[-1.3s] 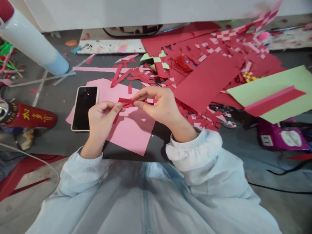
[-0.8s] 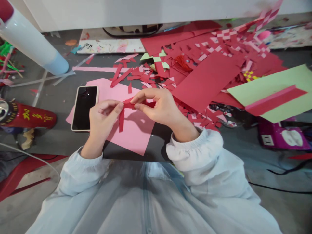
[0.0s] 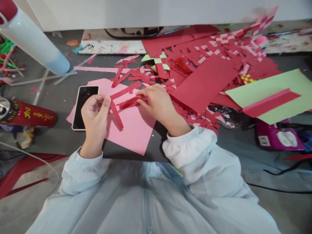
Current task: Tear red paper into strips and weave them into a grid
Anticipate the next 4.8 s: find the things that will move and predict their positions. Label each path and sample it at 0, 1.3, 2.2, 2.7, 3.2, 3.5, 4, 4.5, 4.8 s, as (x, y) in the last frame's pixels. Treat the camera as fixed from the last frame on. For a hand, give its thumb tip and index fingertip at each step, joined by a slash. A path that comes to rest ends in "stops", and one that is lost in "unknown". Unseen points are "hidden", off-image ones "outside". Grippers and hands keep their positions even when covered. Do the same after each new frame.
folded red paper strip: (112, 99) (112, 98) (121, 117) (121, 114) (124, 112) (124, 112) (122, 115) (124, 115) (125, 109)
folded red paper strip: (129, 102) (134, 100) (129, 111) (130, 113) (132, 115) (133, 115) (131, 113) (133, 113) (134, 107)
folded red paper strip: (130, 106) (139, 114) stops
left hand: (111, 96)/(110, 101) (111, 97)/(112, 97) (127, 110)/(125, 112) (127, 112)/(126, 113) (127, 111)/(127, 113) (128, 111)/(126, 113) (128, 109)/(124, 110) (129, 110)/(127, 110) (129, 103)/(126, 105)
right hand: (139, 99)/(136, 96) (133, 105)/(136, 100) (132, 111)/(132, 112) (134, 112)/(134, 113) (135, 111)/(134, 112) (135, 110)/(135, 111) (131, 107)/(132, 109) (134, 110)/(133, 110) (141, 98)/(141, 100)

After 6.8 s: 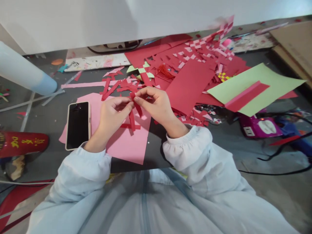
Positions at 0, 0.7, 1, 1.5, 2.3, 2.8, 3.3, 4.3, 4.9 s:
folded red paper strip: (132, 117) (128, 100) (126, 98) (129, 100) (124, 99) (127, 101) (129, 103) (130, 110) (127, 116)
folded red paper strip: (137, 105) (147, 96) (139, 104) (137, 98) (139, 101) (142, 93) (142, 96) (134, 100) (133, 100)
left hand: (132, 104)/(133, 103) (131, 102)/(123, 83) (129, 100)/(119, 84) (134, 103)/(125, 87) (125, 94)/(121, 100) (128, 96)/(124, 101) (129, 100)/(126, 102) (131, 105)/(130, 106) (128, 103)/(129, 105)
right hand: (134, 99)/(136, 100) (144, 87)/(146, 90) (137, 97)/(140, 97) (141, 94)/(142, 94) (138, 92)/(140, 95) (144, 87)/(145, 92) (143, 88)/(143, 91) (132, 99)/(136, 94) (133, 101)/(137, 93)

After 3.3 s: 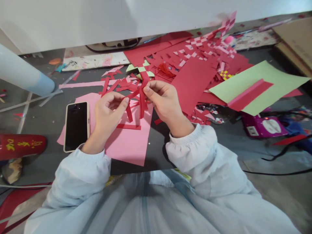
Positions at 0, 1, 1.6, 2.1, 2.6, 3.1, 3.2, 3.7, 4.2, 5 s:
folded red paper strip: (128, 103) (130, 111) (127, 116) (128, 114) (127, 104) (127, 107) (127, 107) (128, 108) stops
folded red paper strip: (142, 96) (134, 100) (132, 100) (136, 102) (156, 83) (157, 81) (156, 81) (155, 82) (154, 83) (139, 94)
left hand: (128, 99)/(125, 102) (131, 105)/(130, 106) (128, 103)/(129, 105) (129, 103)/(130, 104) (125, 101)/(128, 99) (126, 102)/(129, 99) (127, 102)/(130, 99) (128, 102)/(130, 100) (129, 103)/(131, 101) (130, 103)/(133, 101)
right hand: (143, 87)/(143, 91) (131, 99)/(136, 94) (133, 101)/(137, 93) (134, 104)/(133, 95) (154, 85)/(154, 77) (155, 82)/(156, 75) (156, 83)/(155, 76) (156, 82)/(158, 76) (153, 83)/(157, 77) (137, 98)/(136, 94)

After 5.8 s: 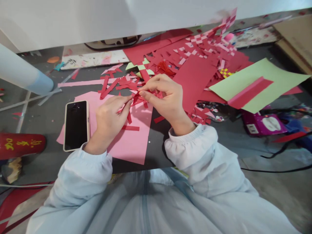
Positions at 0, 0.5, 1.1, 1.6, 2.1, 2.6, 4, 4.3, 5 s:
folded red paper strip: (130, 107) (132, 98) (133, 98) (128, 97) (129, 99) (129, 99) (108, 91) (102, 90) (106, 90)
folded red paper strip: (137, 95) (138, 95) (138, 97) (138, 87) (140, 87) (139, 87) (120, 79) (111, 75) (117, 78)
folded red paper strip: (129, 128) (129, 128) (129, 128) (129, 128) (129, 128) (129, 128) (129, 128) (129, 128) (115, 133)
left hand: (131, 102)/(134, 99) (129, 101)/(134, 99) (129, 102)/(134, 99) (125, 94)/(125, 95) (126, 93)/(127, 97) (128, 94)/(128, 98) (107, 81)/(106, 90) (99, 78)/(99, 89) (105, 81)/(104, 88)
right hand: (139, 93)/(138, 94) (137, 96)/(135, 95) (137, 97)/(134, 97) (157, 84)/(149, 87) (129, 100)/(133, 107) (131, 97)/(141, 107) (136, 98)/(136, 101) (129, 115)/(129, 114) (120, 130)/(120, 130)

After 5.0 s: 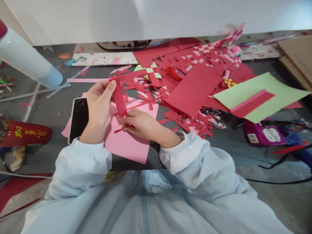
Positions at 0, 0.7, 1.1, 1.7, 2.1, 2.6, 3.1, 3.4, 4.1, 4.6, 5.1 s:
folded red paper strip: (116, 88) (122, 90) (125, 93) (131, 94) (133, 95) stops
folded red paper strip: (128, 77) (135, 80) (137, 85) (143, 92) (146, 99) stops
folded red paper strip: (122, 129) (143, 100) (154, 85) (170, 78) (169, 80) stops
left hand: (117, 78)/(114, 86) (124, 83)/(120, 89) (126, 88)/(125, 90) (131, 94)/(133, 96) (134, 96)/(135, 98) stops
right hand: (125, 128)/(124, 128) (141, 94)/(142, 99) (159, 85)/(157, 86) (178, 81)/(175, 76) (175, 81)/(173, 79) stops

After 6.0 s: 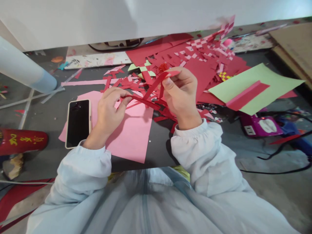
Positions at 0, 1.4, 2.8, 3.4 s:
folded red paper strip: (129, 96) (121, 91) (124, 95) (124, 96)
folded red paper strip: (140, 99) (133, 87) (137, 89) (137, 89)
folded red paper strip: (159, 79) (155, 83) (168, 83) (167, 83)
left hand: (129, 97)/(130, 99) (120, 93)/(119, 99) (125, 96)/(125, 99) (124, 96)/(125, 99)
right hand: (164, 80)/(163, 79) (154, 82)/(155, 86) (170, 85)/(162, 89) (170, 85)/(162, 88)

